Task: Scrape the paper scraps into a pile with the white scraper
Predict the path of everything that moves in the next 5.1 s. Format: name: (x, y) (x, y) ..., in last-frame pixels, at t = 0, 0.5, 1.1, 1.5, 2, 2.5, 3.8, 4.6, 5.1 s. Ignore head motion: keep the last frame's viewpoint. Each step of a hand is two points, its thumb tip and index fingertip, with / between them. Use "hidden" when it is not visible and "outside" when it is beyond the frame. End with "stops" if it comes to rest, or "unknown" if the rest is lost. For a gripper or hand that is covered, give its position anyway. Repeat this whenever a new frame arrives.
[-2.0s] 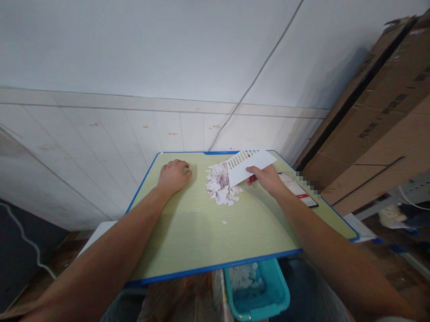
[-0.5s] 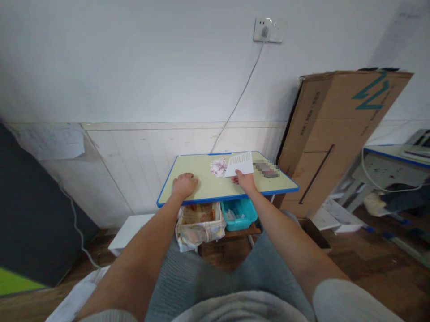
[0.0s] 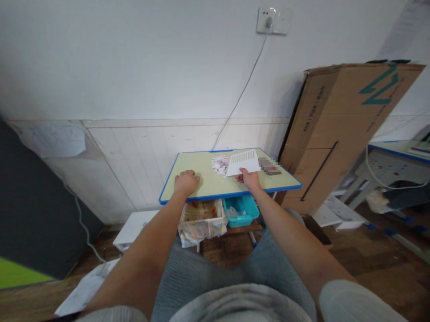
white slotted scraper: (243, 163) (238, 164) (241, 162) (245, 162) (253, 164) (249, 167) (245, 165) (247, 159) (251, 159)
right hand: (235, 165)/(237, 166) (233, 167)/(234, 167) (234, 166)/(236, 166) (237, 166)/(239, 167) (246, 164)/(248, 165) (244, 165)/(246, 165) (238, 165)/(240, 165) (238, 162)/(241, 163) (242, 161)/(245, 162)

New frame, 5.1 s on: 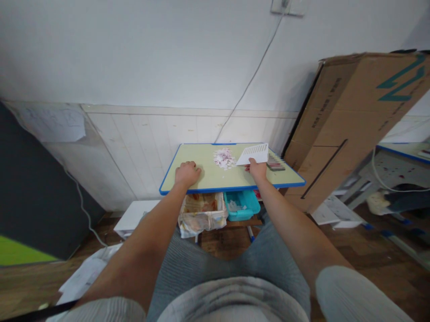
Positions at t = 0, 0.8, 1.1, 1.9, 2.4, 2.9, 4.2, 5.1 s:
white slotted scraper: (254, 154) (250, 164) (254, 162) (253, 156) (251, 159) (249, 158) (249, 156) (247, 164)

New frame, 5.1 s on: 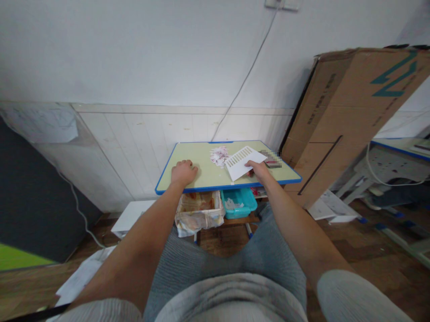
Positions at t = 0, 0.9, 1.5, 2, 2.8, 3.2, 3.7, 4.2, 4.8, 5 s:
right hand: (241, 158)/(242, 161) (235, 155)/(238, 156) (241, 160)/(243, 160) (241, 160)/(242, 160) (237, 162)/(242, 162) (233, 161)/(234, 161) (245, 160)/(247, 162) (246, 160)/(247, 163) (247, 167)/(251, 164) (247, 168)/(250, 164)

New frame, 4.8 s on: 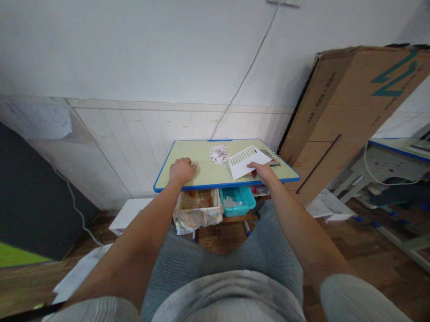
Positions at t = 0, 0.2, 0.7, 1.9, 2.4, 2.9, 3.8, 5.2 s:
white slotted scraper: (247, 162) (247, 162) (248, 160) (247, 161) (245, 147) (226, 138) (222, 147) (245, 149)
left hand: (193, 165)/(190, 164) (193, 165)/(190, 164) (193, 165)/(190, 165) (193, 165)/(190, 164) (192, 167)/(190, 166) (192, 149)/(193, 152) (188, 152)/(190, 150) (191, 151)/(193, 152)
right hand: (246, 166)/(250, 163) (245, 166)/(249, 163) (243, 160)/(248, 162) (244, 163)/(247, 162) (239, 144)/(243, 145) (226, 139)/(229, 139) (223, 150)/(222, 151) (239, 153)/(241, 161)

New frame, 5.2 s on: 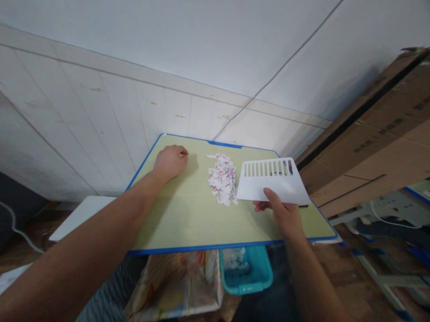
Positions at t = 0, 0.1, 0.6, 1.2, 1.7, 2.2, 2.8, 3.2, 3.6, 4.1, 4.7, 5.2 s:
white slotted scraper: (271, 181) (272, 185) (273, 200) (360, 196) (346, 198) (338, 198) (371, 205) (285, 187) (268, 192) (279, 198) (274, 205) (273, 180)
left hand: (184, 156)/(187, 156) (184, 157)/(187, 157) (205, 155)/(208, 155) (270, 177)/(286, 172) (274, 181)/(282, 179) (275, 182)/(284, 181) (251, 151)/(257, 140) (213, 155)/(215, 149) (214, 163)/(217, 157) (210, 156)/(207, 150) (203, 159)/(201, 153) (195, 154)/(191, 149)
right hand: (261, 186)/(259, 195) (260, 192)/(259, 202) (263, 210)/(266, 229) (342, 194)/(344, 197) (336, 197)/(339, 199) (330, 197)/(329, 201) (353, 197)/(351, 204) (271, 198)/(273, 201) (255, 204)/(262, 225) (267, 209)/(272, 227) (267, 220)/(272, 229) (258, 189)/(260, 197)

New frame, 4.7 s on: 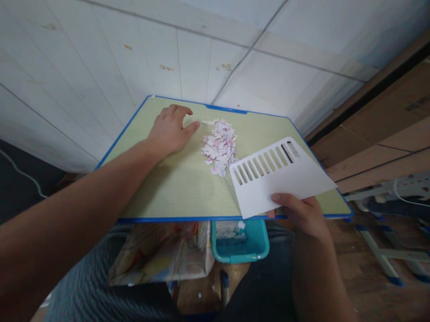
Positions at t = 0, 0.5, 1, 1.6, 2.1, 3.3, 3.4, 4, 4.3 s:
white slotted scraper: (277, 177) (280, 147) (284, 157) (281, 156) (287, 157) (276, 175) (278, 171) (271, 175) (272, 174)
left hand: (196, 125)/(194, 117) (187, 119)/(183, 113) (190, 118)/(187, 113) stops
right hand: (266, 193)/(271, 204) (259, 158)/(262, 168) (264, 167)/(262, 182) (259, 166)/(260, 182) (264, 168)/(265, 182) (263, 189)/(269, 204) (264, 185)/(268, 202) (258, 189)/(265, 205) (260, 188)/(266, 204)

